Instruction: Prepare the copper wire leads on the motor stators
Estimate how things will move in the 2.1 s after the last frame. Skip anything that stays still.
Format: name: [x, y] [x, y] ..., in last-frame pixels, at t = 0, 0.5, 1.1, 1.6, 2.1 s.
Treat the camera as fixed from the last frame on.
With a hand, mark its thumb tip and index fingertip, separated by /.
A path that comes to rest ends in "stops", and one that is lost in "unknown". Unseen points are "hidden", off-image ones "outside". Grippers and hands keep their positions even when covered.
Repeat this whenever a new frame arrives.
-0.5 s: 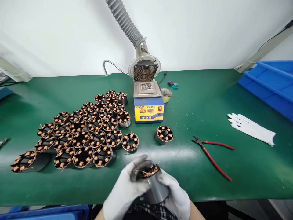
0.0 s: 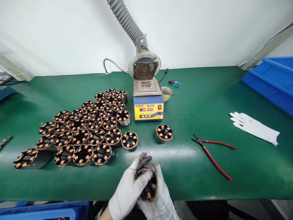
left hand: [148, 166]/[146, 154] [141, 165]/[142, 166] [145, 164]/[146, 164] [148, 164]/[148, 160] [148, 170]/[150, 162]
right hand: [136, 191]/[157, 167] [140, 188]/[147, 163] [144, 191]/[155, 156] stops

